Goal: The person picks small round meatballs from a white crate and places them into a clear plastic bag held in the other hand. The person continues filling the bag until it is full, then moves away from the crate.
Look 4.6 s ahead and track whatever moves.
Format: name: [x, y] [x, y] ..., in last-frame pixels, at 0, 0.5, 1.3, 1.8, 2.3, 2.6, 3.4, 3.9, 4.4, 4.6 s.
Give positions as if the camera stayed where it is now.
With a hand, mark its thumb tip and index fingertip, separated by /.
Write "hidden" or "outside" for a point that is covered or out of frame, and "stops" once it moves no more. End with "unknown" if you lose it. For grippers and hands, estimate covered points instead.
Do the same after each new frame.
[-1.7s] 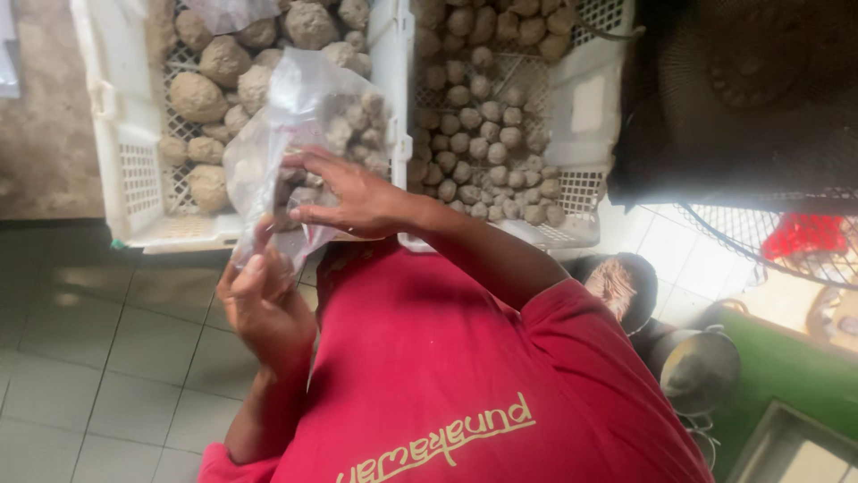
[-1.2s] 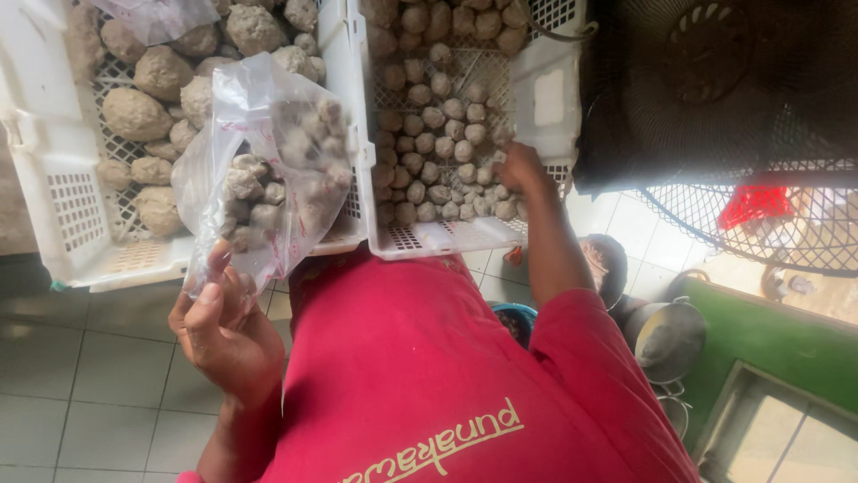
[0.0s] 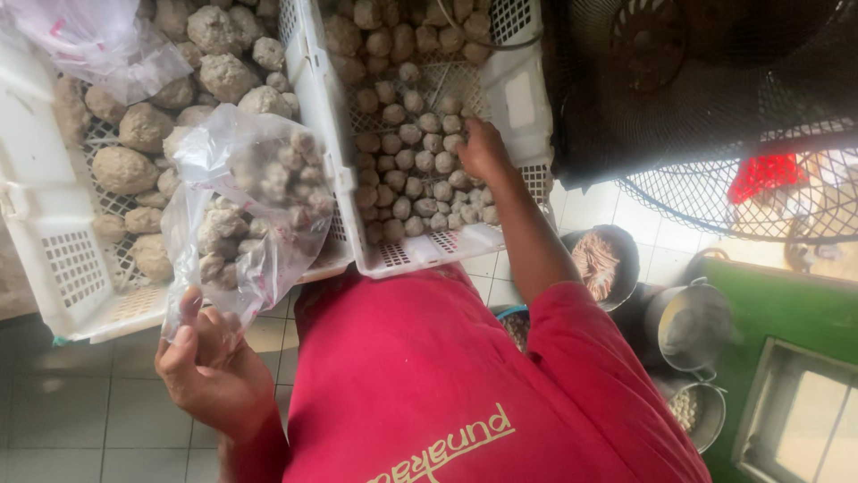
clear plastic bag of meatballs: [248, 212] [239, 209] [238, 204] [239, 204] [230, 204] [231, 207] [240, 207] [233, 202] [236, 206] [241, 205]
left hand: [182, 339]/[196, 293] [202, 326]/[211, 286] [194, 333]/[215, 340] [198, 344]/[208, 299] [203, 339]/[216, 294] [230, 327]/[237, 287] [198, 336]/[211, 293] [220, 321]/[230, 283] [195, 338]/[208, 297] [189, 335]/[204, 292]
right hand: [446, 138]/[459, 109] [431, 140]/[444, 129] [467, 109]/[463, 99] [499, 175]/[496, 172] [487, 174]/[492, 170] [416, 158]/[410, 153] [452, 234]/[459, 229] [319, 233]/[305, 243] [430, 205]/[433, 202] [438, 232]/[439, 217]

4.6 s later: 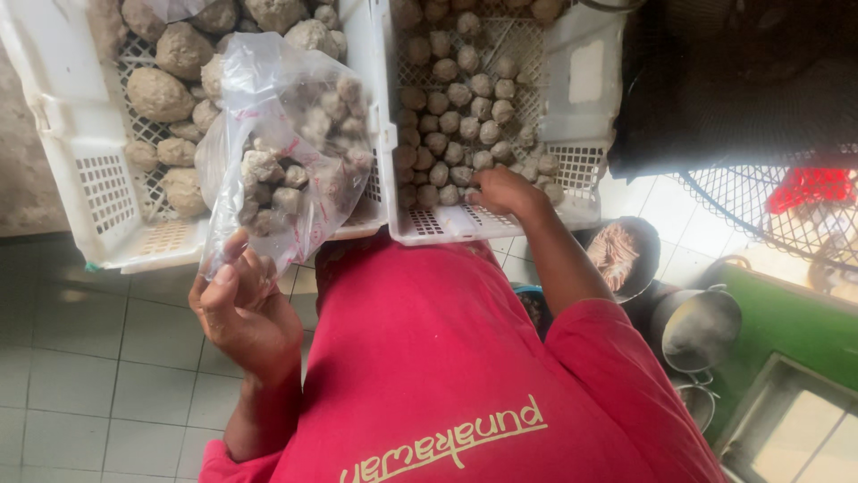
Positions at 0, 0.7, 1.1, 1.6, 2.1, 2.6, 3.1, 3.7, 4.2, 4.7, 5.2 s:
small round meatball: [471, 196] [262, 192] hidden hidden hidden hidden hidden hidden hidden hidden hidden
small round meatball: hidden hidden [506, 186] [447, 183] hidden hidden hidden hidden hidden hidden hidden
small round meatball: hidden hidden hidden hidden hidden [474, 184] [407, 184] hidden hidden hidden hidden
small round meatball: hidden hidden hidden hidden hidden hidden hidden hidden [476, 196] [358, 198] hidden
left hand: [224, 274]/[240, 233] [225, 277]/[240, 232] [221, 278]/[237, 235] [237, 270]/[251, 228] [218, 276]/[236, 238] [202, 279]/[218, 233] [255, 269]/[260, 228] [233, 279]/[248, 240] [234, 277]/[249, 236] [252, 274]/[263, 235] [222, 285]/[237, 242]
right hand: [471, 200]/[473, 184] [302, 214]/[275, 180] [499, 192]/[510, 185] [438, 189]/[433, 185] [410, 146]/[390, 121] [463, 195]/[465, 169] [409, 185]/[404, 186] [491, 174]/[499, 175] [478, 199]/[485, 190] [343, 210]/[339, 209] [471, 175]/[476, 169]

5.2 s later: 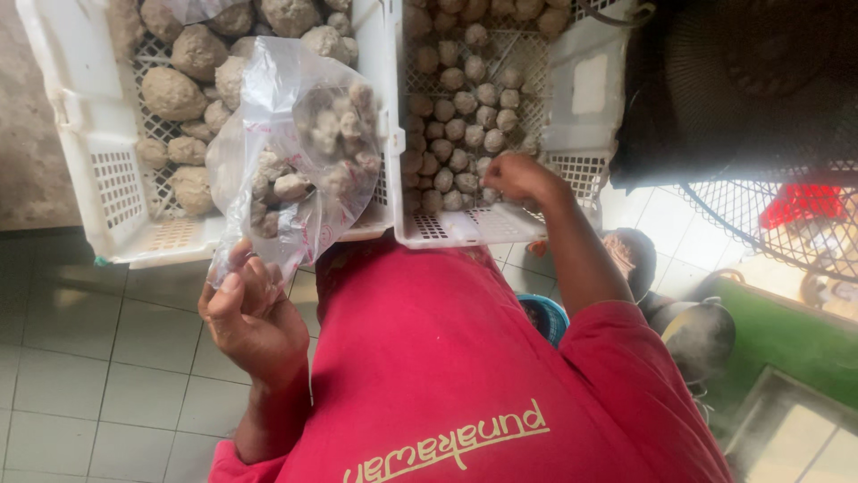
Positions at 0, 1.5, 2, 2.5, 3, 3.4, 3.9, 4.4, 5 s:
small round meatball: hidden hidden hidden hidden [481, 206] [356, 184] hidden hidden hidden
left hand: [231, 283]/[247, 242] [235, 284]/[252, 242] [267, 271]/[275, 233] [237, 286]/[252, 246] [235, 281]/[249, 240] [258, 274]/[272, 233] [235, 281]/[250, 238] [235, 276]/[250, 234] [234, 268]/[249, 226]
right hand: [475, 184]/[479, 178] [522, 150]/[526, 125] [399, 156]/[382, 143] [510, 167]/[514, 175] [479, 216]/[479, 200] [362, 180]/[343, 185] [518, 157]/[518, 158] [515, 189]/[521, 185] [508, 200]/[511, 191]

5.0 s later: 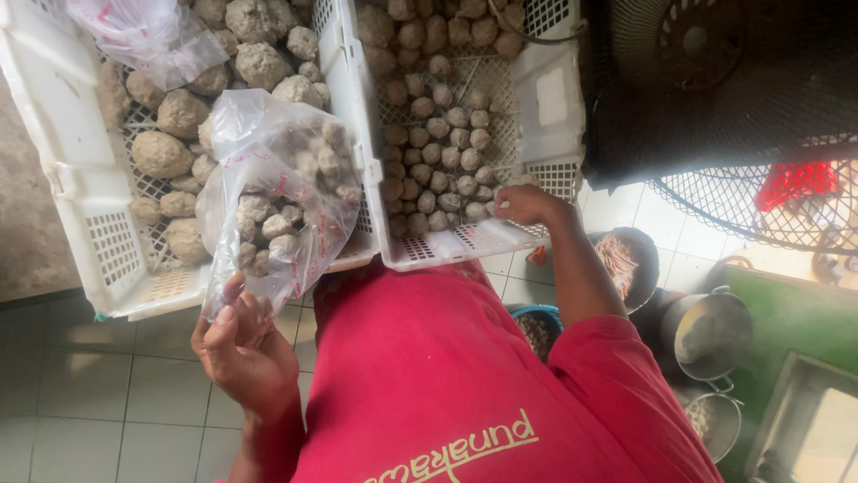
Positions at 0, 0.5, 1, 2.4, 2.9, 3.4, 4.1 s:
small round meatball: [495, 208] [500, 189] hidden hidden hidden hidden hidden
left hand: [225, 314]/[237, 271] [238, 318]/[248, 281] [230, 313]/[239, 276] [247, 308]/[257, 271] [237, 319]/[247, 280] [239, 321]/[249, 280] [217, 326]/[231, 287]
right hand: [492, 216]/[495, 207] [492, 172]/[490, 185] [307, 191]/[279, 174] [288, 222]/[268, 189] [456, 219]/[457, 212] [450, 221]/[453, 210] [477, 183]/[488, 169]

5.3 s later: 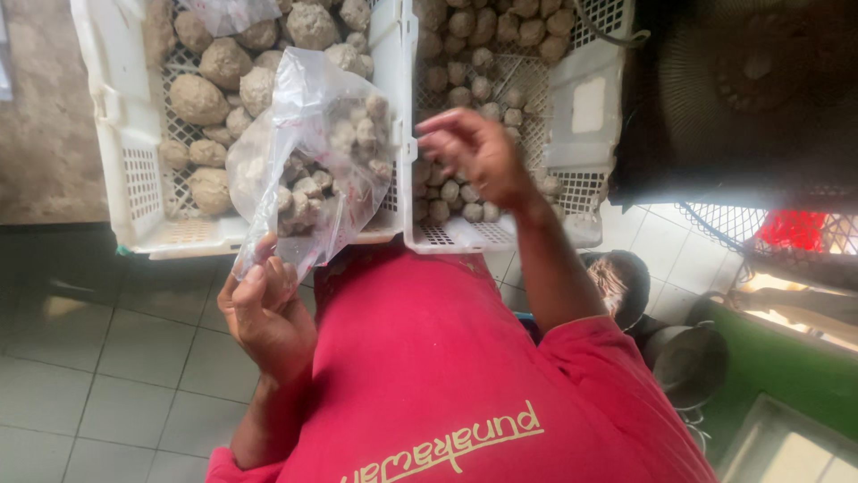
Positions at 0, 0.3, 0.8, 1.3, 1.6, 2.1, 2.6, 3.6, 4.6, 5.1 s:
small round meatball: hidden [499, 202] [484, 179] hidden hidden hidden hidden hidden hidden hidden
small round meatball: hidden hidden hidden hidden hidden hidden hidden hidden [510, 152] [420, 180]
left hand: [254, 271]/[272, 235] [252, 268]/[268, 232] [267, 267]/[281, 231] [241, 277]/[258, 238] [243, 269]/[261, 231] [271, 264]/[284, 229] [251, 272]/[268, 232] [250, 269]/[268, 234] [271, 263]/[285, 229] [258, 270]/[276, 234]
right hand: [441, 138]/[428, 134] [492, 215]/[494, 190] [466, 190]/[464, 185] [482, 157]/[474, 154] [505, 216]/[516, 207] [492, 177]/[502, 187] [433, 141]/[408, 146] [529, 162]/[545, 163] [505, 159]/[494, 142] [421, 164]/[390, 159]

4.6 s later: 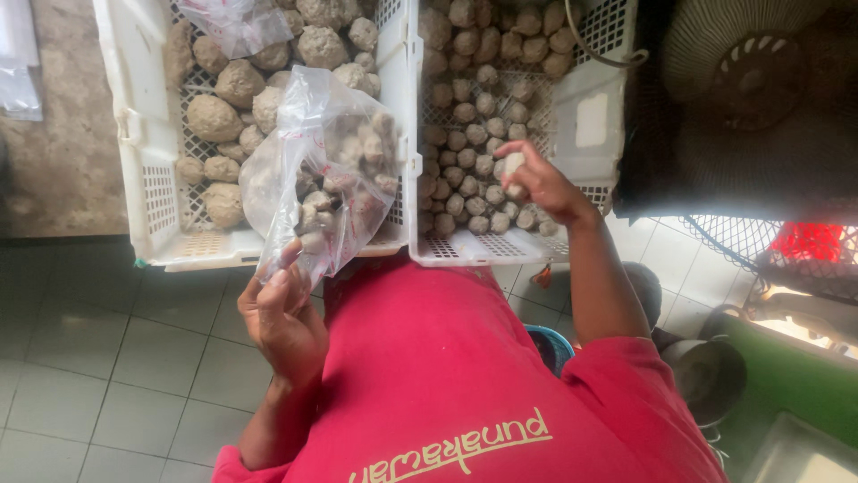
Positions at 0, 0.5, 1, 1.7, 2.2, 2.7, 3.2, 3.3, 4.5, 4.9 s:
small round meatball: [513, 166] [424, 196] [427, 235] hidden hidden hidden hidden hidden hidden hidden
small round meatball: hidden hidden hidden hidden hidden [533, 220] [508, 218] [506, 220] hidden hidden
left hand: [280, 277]/[294, 244] [268, 283]/[285, 249] [286, 283]/[299, 248] [257, 288]/[272, 250] [261, 290]/[280, 254] [245, 290]/[265, 251] [253, 290]/[270, 254] [251, 291]/[270, 253] [262, 298]/[281, 263] [260, 297]/[278, 261]
right hand: [508, 174]/[498, 157] [426, 181]/[396, 175] [480, 258]/[426, 227] [536, 224]/[547, 220] [529, 209]/[534, 191] [317, 227]/[302, 180] [502, 232]/[498, 214] [502, 233]/[495, 213] [420, 201]/[416, 199] [498, 231]/[495, 226]

